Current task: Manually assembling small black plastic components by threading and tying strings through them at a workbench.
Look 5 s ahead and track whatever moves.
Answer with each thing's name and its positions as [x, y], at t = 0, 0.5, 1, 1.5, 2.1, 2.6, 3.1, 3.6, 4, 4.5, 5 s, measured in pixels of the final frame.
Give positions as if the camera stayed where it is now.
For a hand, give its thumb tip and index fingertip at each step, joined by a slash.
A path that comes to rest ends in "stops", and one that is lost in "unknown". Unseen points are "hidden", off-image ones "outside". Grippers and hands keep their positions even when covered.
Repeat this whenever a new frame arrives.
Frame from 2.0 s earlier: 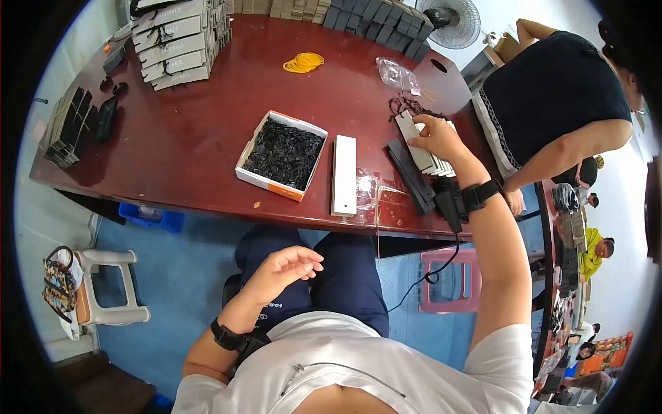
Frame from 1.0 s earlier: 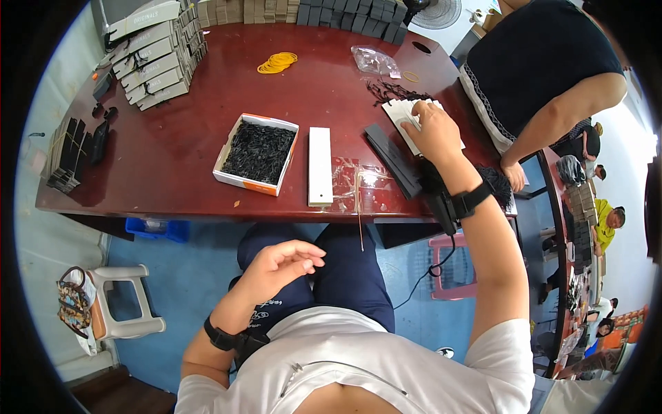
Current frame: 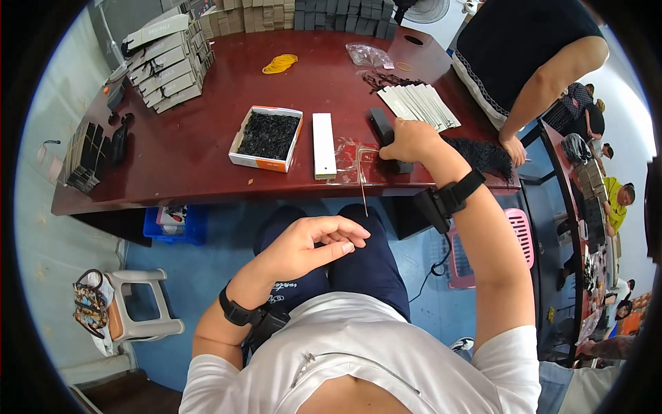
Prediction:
stack of black tags: [387, 137] [375, 138] [382, 151] stops
black tag: hidden hidden [375, 140] [404, 118] [360, 236] [360, 199] [360, 196] hidden hidden hidden hidden
white tag: hidden hidden hidden [331, 139] [357, 138] [364, 242] [378, 217] [370, 196] stops
black tag: hidden hidden hidden hidden hidden hidden hidden [375, 143] [410, 193] [362, 230] [366, 199]
white tag: hidden hidden hidden hidden hidden hidden hidden hidden [325, 138] [329, 137] [367, 227]
left hand: [349, 246]/[364, 235] [352, 244]/[364, 235] [321, 184]/[333, 158] [321, 180]/[335, 160] [306, 154]/[319, 138] [350, 238]/[352, 229] [364, 222]/[366, 215] [357, 199]/[364, 187] [327, 182]/[337, 159] [314, 166]/[329, 151] [366, 222]/[369, 214]
right hand: [384, 155]/[402, 135] [377, 164]/[396, 146] [387, 164]/[406, 161] [418, 149]/[421, 155] [366, 236]/[367, 231] [368, 194]/[377, 197] [394, 173]/[406, 166] [391, 165]/[404, 154] [423, 211]/[431, 206] [368, 221]/[369, 218] [370, 203]/[379, 208]

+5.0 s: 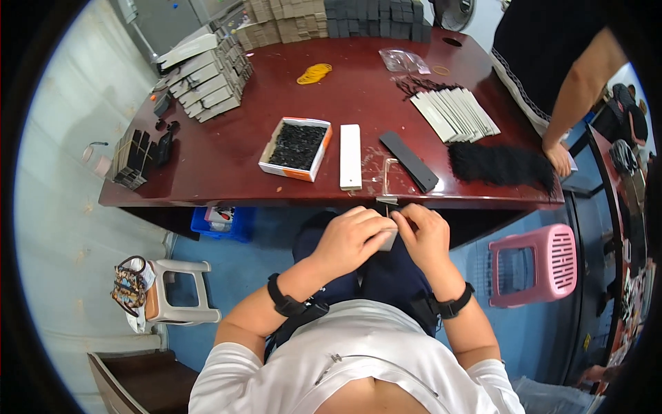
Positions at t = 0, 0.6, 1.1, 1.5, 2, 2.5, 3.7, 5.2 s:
white tag: [388, 239] [388, 203] [382, 212] stops
black string: hidden hidden hidden hidden hidden hidden [434, 112] [384, 264]
left hand: [387, 234]/[391, 226] [383, 217]/[390, 203] [264, 153]/[264, 149] [291, 162]/[290, 160] [312, 168]/[313, 163] [446, 142]/[438, 139] [385, 72]/[382, 95] [374, 262]/[379, 259]
right hand: [396, 215]/[405, 220] [396, 237]/[404, 242] [403, 238]/[410, 242] [428, 223]/[438, 225] [475, 165]/[476, 156] [460, 144]/[464, 144] [470, 138]/[470, 136] [397, 263]/[393, 256]

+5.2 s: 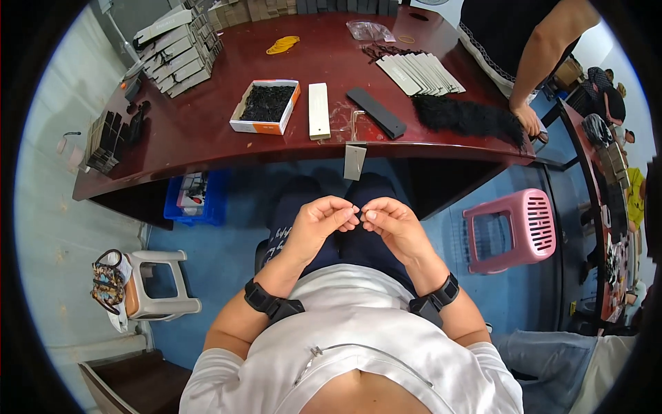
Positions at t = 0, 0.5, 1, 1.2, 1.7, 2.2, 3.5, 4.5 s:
left hand: [349, 212]/[354, 210] [349, 210]/[354, 209] [347, 216]/[354, 216] [349, 218]/[355, 219] [350, 213]/[355, 215] [359, 225]/[360, 221] [295, 171]/[295, 167] [219, 117]/[214, 119]
right hand: [373, 212]/[369, 205] [360, 213]/[365, 201] [357, 217]/[361, 205] [358, 218]/[361, 208] [359, 216]/[357, 205] [384, 199]/[381, 196] [364, 216]/[366, 216] [371, 223]/[372, 224]

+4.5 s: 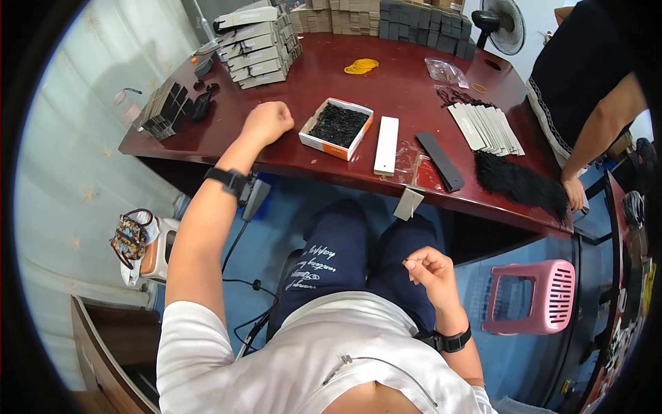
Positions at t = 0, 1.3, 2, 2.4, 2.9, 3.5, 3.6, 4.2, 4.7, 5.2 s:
black string: [405, 262] [405, 247] [399, 249] [398, 249] [399, 247] [398, 251] [398, 251] [396, 255] [389, 248] [395, 251]
left hand: [286, 121]/[281, 122] [394, 254]/[391, 251] [392, 246]/[387, 243] [393, 246]/[388, 242] [393, 252]/[389, 249] [395, 253]/[401, 250] [393, 253]/[398, 251] [387, 250]/[391, 243] [392, 261]/[394, 258] [395, 261]/[395, 257]
right hand: [407, 263]/[408, 264] [409, 249]/[408, 246] [405, 249]/[403, 251] [405, 249]/[404, 252] [402, 251]/[403, 251] [401, 255]/[398, 253] [397, 258]/[393, 256] [407, 256]/[412, 253] [404, 261]/[405, 247] [404, 262]/[408, 259]

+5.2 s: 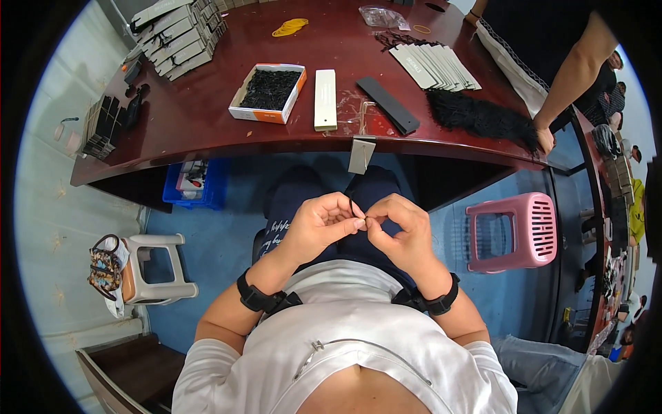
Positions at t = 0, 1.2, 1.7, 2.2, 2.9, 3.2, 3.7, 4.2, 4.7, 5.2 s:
white tag: [361, 156] [361, 156] [361, 156] [361, 156] [361, 156] [361, 156] [361, 156] [364, 159] [368, 175] [373, 213]
black string: [357, 212] [340, 194] [330, 194] [341, 195] [349, 204] [362, 211] [372, 192] [374, 201] [375, 210] [377, 220]
left hand: [359, 222]/[359, 218] [351, 216]/[343, 215] [348, 213]/[339, 208] [353, 216]/[352, 209] [341, 191]/[346, 193] [337, 181]/[342, 187] [354, 164]/[357, 169] [355, 161]/[363, 145] [359, 175]/[361, 164] [364, 172]/[365, 182]
right hand: [370, 222]/[373, 218] [360, 220]/[361, 217] [370, 213]/[372, 211] [361, 224]/[357, 210] [373, 226]/[375, 221] [378, 226]/[381, 221] [390, 215]/[385, 209] [385, 230]/[380, 224] [390, 235]/[385, 228] [390, 243]/[388, 236]

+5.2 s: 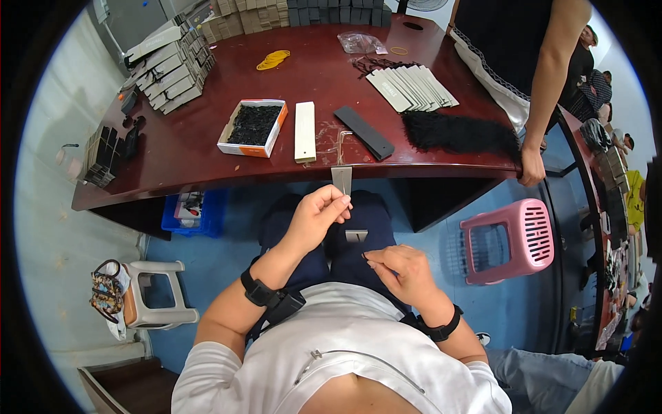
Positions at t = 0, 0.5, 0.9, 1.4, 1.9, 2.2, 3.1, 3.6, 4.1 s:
white tag: [356, 236] [348, 209] [354, 269] [365, 260] [379, 259] [402, 179] [389, 88] stops
black string: [360, 243] [355, 218] [359, 233] [358, 234] [358, 241] hidden hidden hidden hidden
left hand: [345, 198]/[347, 207] [325, 171]/[337, 177] [353, 234]/[368, 224] [353, 230]/[365, 227] [310, 206]/[317, 199] [313, 229]/[324, 224] [309, 229]/[319, 226] [303, 228]/[313, 225] [348, 220]/[358, 216]
right hand: [373, 263]/[370, 257] [369, 237]/[363, 226] [377, 244]/[372, 235] [362, 261]/[351, 244] [379, 264]/[375, 269] [411, 187]/[406, 187] [395, 93]/[404, 82] [412, 87]/[425, 82] [441, 138]/[442, 131]

